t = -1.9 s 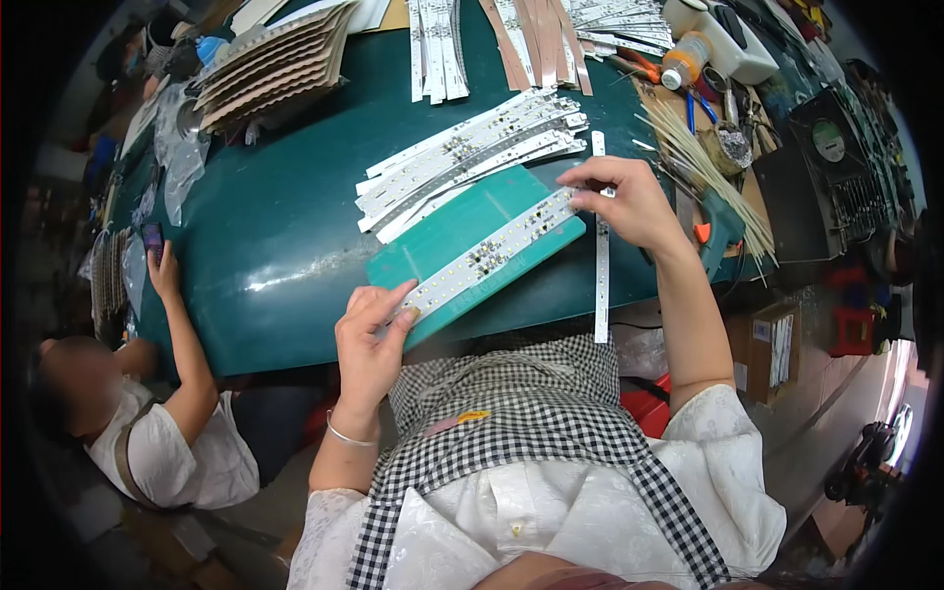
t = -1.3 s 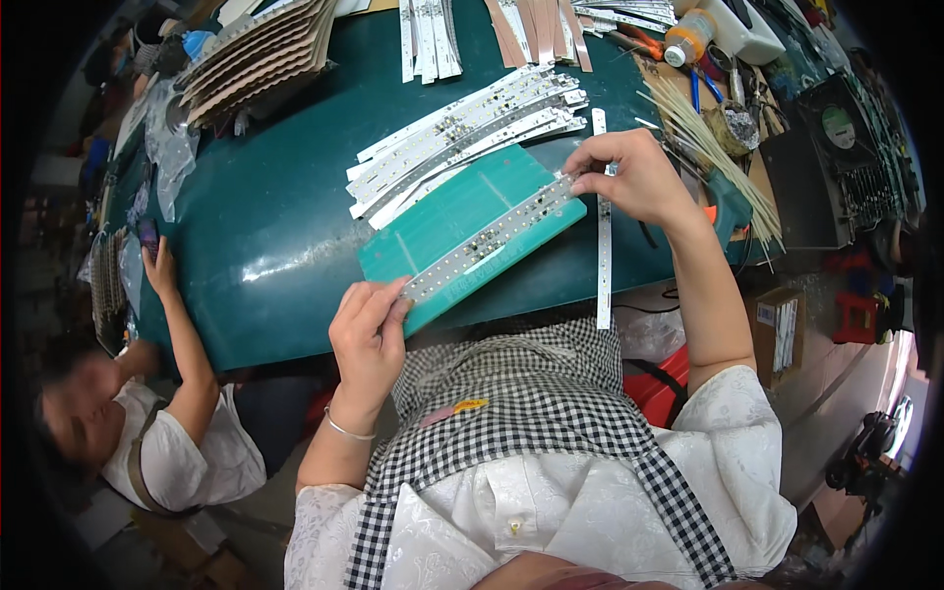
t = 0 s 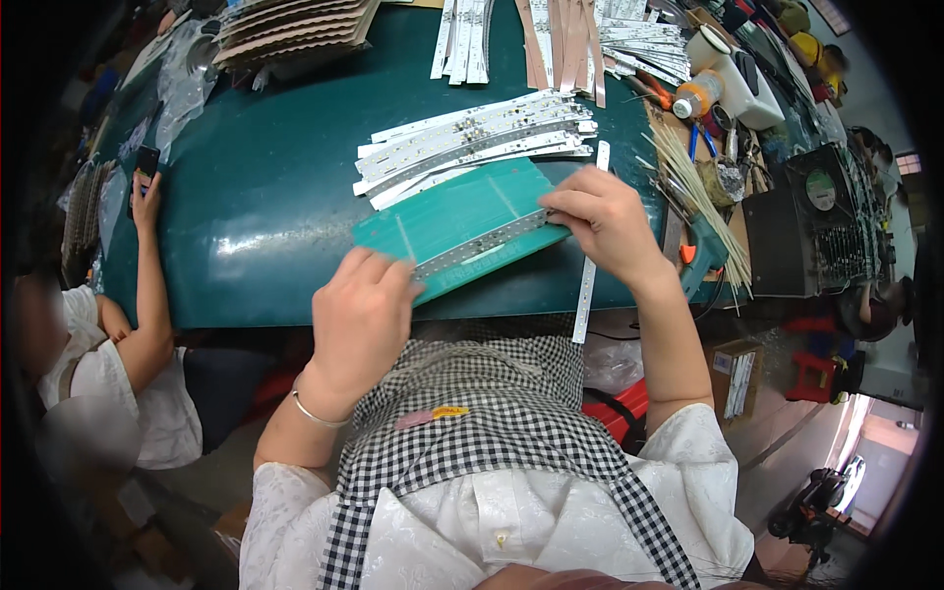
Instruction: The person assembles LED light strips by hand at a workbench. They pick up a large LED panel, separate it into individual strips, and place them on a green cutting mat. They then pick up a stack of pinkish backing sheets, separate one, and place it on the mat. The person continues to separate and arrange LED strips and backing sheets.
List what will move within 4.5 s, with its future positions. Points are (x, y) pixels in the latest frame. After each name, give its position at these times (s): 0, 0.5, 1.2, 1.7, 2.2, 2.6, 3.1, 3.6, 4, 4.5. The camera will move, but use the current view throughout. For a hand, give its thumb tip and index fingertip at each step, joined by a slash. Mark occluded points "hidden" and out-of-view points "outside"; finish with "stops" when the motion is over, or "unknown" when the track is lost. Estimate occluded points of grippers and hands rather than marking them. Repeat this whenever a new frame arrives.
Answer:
white LED strip with pink back: (479, 245) (469, 253) (474, 253) (489, 227) (477, 182) (489, 113) (479, 125) (464, 125) hidden hidden
bundle of white LED strips: (472, 142) (472, 142) (472, 142) (472, 142) (472, 142) (472, 142) (481, 140) (470, 135) (481, 135) (477, 109)
left hand: (412, 285)/(413, 265) (455, 261)/(450, 260) (450, 266)/(458, 251) (446, 240)/(441, 236) (419, 180)/(416, 184) (463, 117)/(456, 112) (441, 178)/(443, 118) (443, 179)/(447, 122) (457, 176)/(456, 129) (459, 168)/(449, 112)
right hand: (562, 212)/(553, 199) (536, 228)/(528, 209) (572, 221)/(580, 182) (593, 194)/(593, 168) (603, 176)/(615, 132) (580, 132)/(584, 110) (570, 163)/(562, 146) (561, 124)/(551, 107) (564, 123)/(550, 108) (564, 104)/(548, 77)

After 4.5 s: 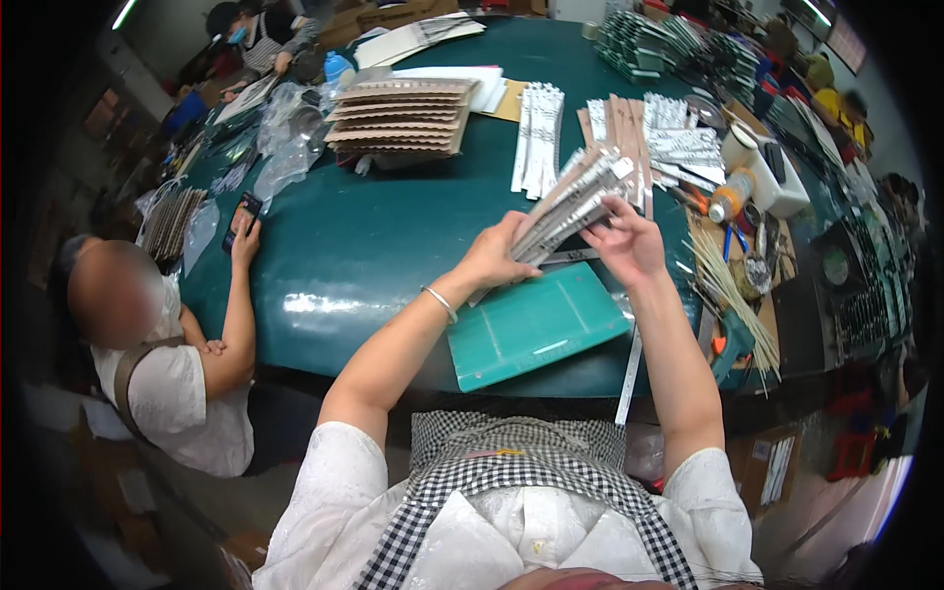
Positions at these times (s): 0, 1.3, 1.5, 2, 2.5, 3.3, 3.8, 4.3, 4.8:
bundle of white LED strips: (549, 221) (553, 193) (530, 194) (445, 179) (422, 174) (401, 170) (416, 169) (497, 187) (537, 242)
single white LED strip: (636, 348) (636, 348) (636, 348) (640, 335) (678, 309) (771, 301) (771, 317) (698, 273) (668, 290)
left hand: (533, 271)/(527, 223) (528, 253)/(536, 200) (518, 251)/(519, 199) (472, 240)/(446, 200) (462, 243)/(421, 205) (436, 232)/(403, 201) (454, 237)/(418, 198) (519, 281)/(498, 225) (541, 349)/(544, 276)
right hand: (617, 222)/(606, 198) (622, 223)/(612, 217) (636, 216)/(636, 199) (630, 330)/(646, 327) (674, 318)/(676, 321) (758, 319)/(762, 314) (760, 313)/(748, 303) (677, 280)/(648, 274) (653, 312)/(618, 303)

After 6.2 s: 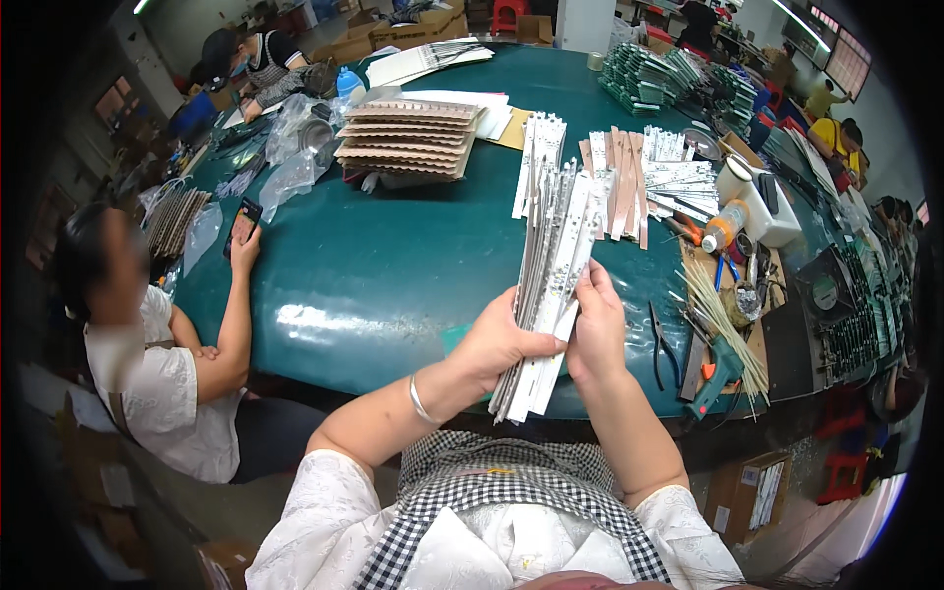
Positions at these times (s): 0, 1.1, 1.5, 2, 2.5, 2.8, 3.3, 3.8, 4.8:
bundle of white LED strips: (549, 288) (482, 169) (481, 160) (484, 160) (495, 174) stops
black power cord: hidden hidden hidden (681, 436) (640, 451) (616, 480) (615, 464) (625, 491) (629, 499)
left hand: (565, 343)/(561, 294) (488, 206)/(475, 178) (492, 196)/(467, 157) (490, 187)/(468, 150) (599, 466)/(621, 447) (627, 514)/(621, 521) (613, 479)/(606, 492) (644, 485)/(637, 490) (588, 491)/(590, 491)
right hand: (584, 266)/(570, 254) (835, 526)/(810, 518) (807, 544)/(793, 532) (702, 455)/(698, 447) (626, 457)/(623, 456) (644, 477)/(638, 474) (712, 512)/(719, 500) (592, 532)/(593, 527) (803, 501)/(801, 492)

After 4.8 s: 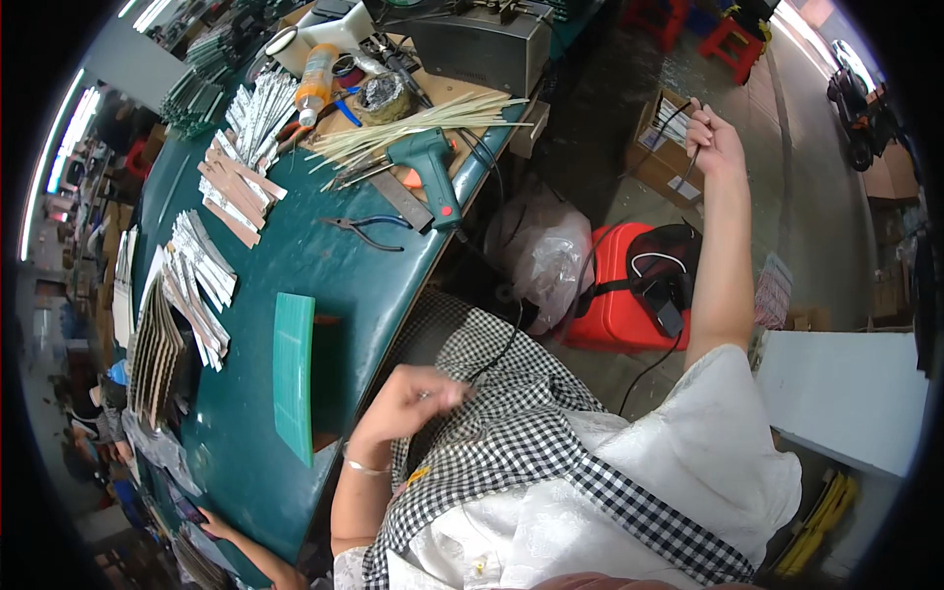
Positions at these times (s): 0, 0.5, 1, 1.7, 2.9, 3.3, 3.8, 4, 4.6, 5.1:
green plastic board: (293, 375) (293, 375) (293, 375) (293, 375) (291, 363) (310, 369) (317, 366) (319, 374) stops
black power cord: (509, 347) (569, 252) (568, 325) (563, 148) hidden hidden hidden hidden hidden hidden
LED panel with pink back: (142, 348) (142, 348) (142, 348) (142, 348) (142, 348) (142, 348) (142, 348) (138, 342) (137, 346) (118, 354)
left hand: (459, 395)/(466, 389) (557, 313)/(576, 301) (580, 345)/(560, 346) (481, 392)/(482, 359) (321, 412)/(297, 378) (332, 411)/(312, 376) (285, 401)/(276, 394) (284, 400)/(279, 396) (287, 400)/(282, 395) (268, 404)/(261, 399)
right hand: (703, 104)/(688, 101) (539, 351)/(533, 343) (616, 180)/(583, 162) (569, 146)/(566, 150) (477, 176)/(471, 165) (291, 257)/(275, 248) (151, 301)/(157, 296) (146, 301)/(156, 295) (136, 303)/(138, 303) (117, 305)/(121, 305)

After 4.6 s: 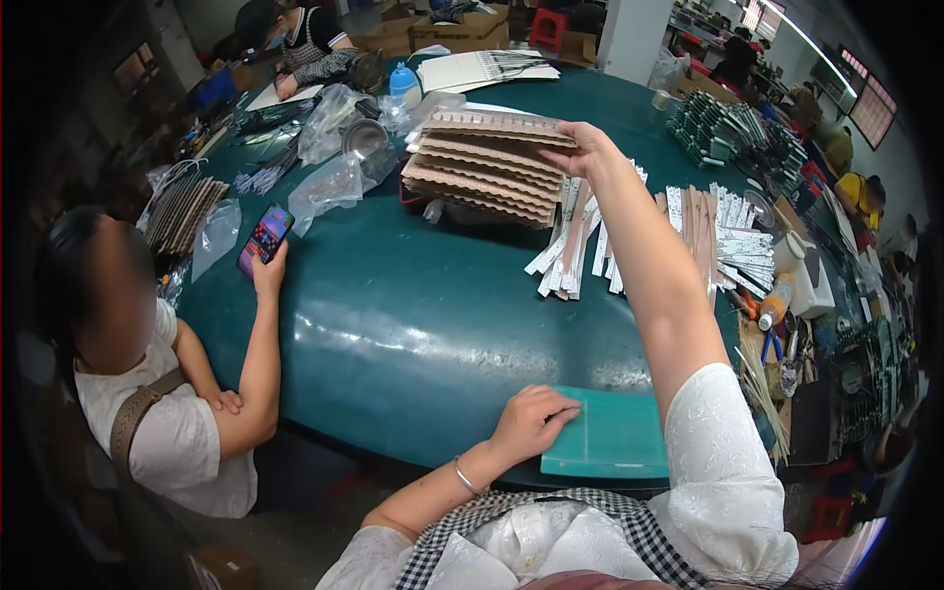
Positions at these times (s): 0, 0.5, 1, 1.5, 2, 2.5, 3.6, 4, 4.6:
LED panel with pink back: (494, 124) (507, 107) (456, 366) (400, 354) (410, 352) (400, 345) (764, 352) (758, 283) (652, 317)
LED panel with pink back: (491, 137) (503, 139) (575, 580) (522, 456) (524, 470) stops
left hand: (572, 410)/(576, 404) (563, 392)/(563, 381) (334, 398)/(381, 359) (340, 366)/(350, 337) (346, 348)/(335, 332) (310, 357)/(304, 324) (417, 184)/(437, 166) (745, 459)/(734, 356) (540, 363)/(545, 324)
right hand: (558, 126)/(554, 126) (588, 117)/(579, 118) (587, 372)/(579, 338) (491, 400)/(500, 398) (493, 395)/(504, 400) (531, 396)/(528, 387) (835, 337)/(822, 308) (734, 420)/(762, 398) (743, 388)/(756, 352)

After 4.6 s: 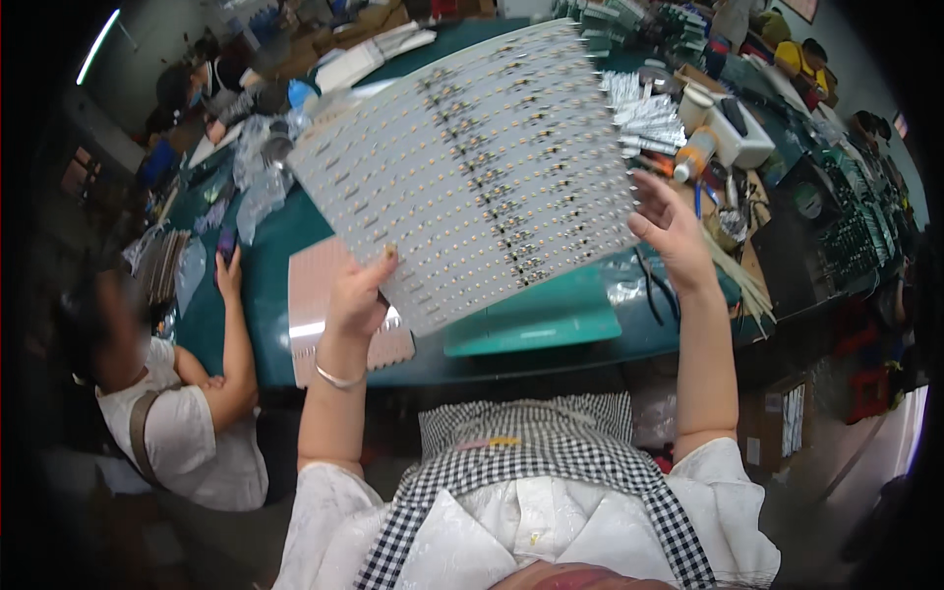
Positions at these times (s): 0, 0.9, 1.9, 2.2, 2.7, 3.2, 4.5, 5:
LED panel with pink back: (472, 177) (509, 238) (535, 399) (533, 429) (499, 197) (546, 204) (523, 240) (521, 237)
left hand: (394, 249)/(400, 222) (450, 323)/(433, 281) (438, 359)/(427, 351) (439, 377)/(438, 358) (446, 328)/(438, 302) (502, 334)/(487, 292) (453, 315)/(441, 281) (454, 324)/(443, 298)
right hand: (630, 220)/(637, 183) (615, 306)/(608, 281) (616, 339)/(618, 326) (611, 347)/(614, 329) (627, 323)/(641, 267) (609, 319)/(605, 313) (621, 309)/(622, 282) (625, 314)/(623, 282)

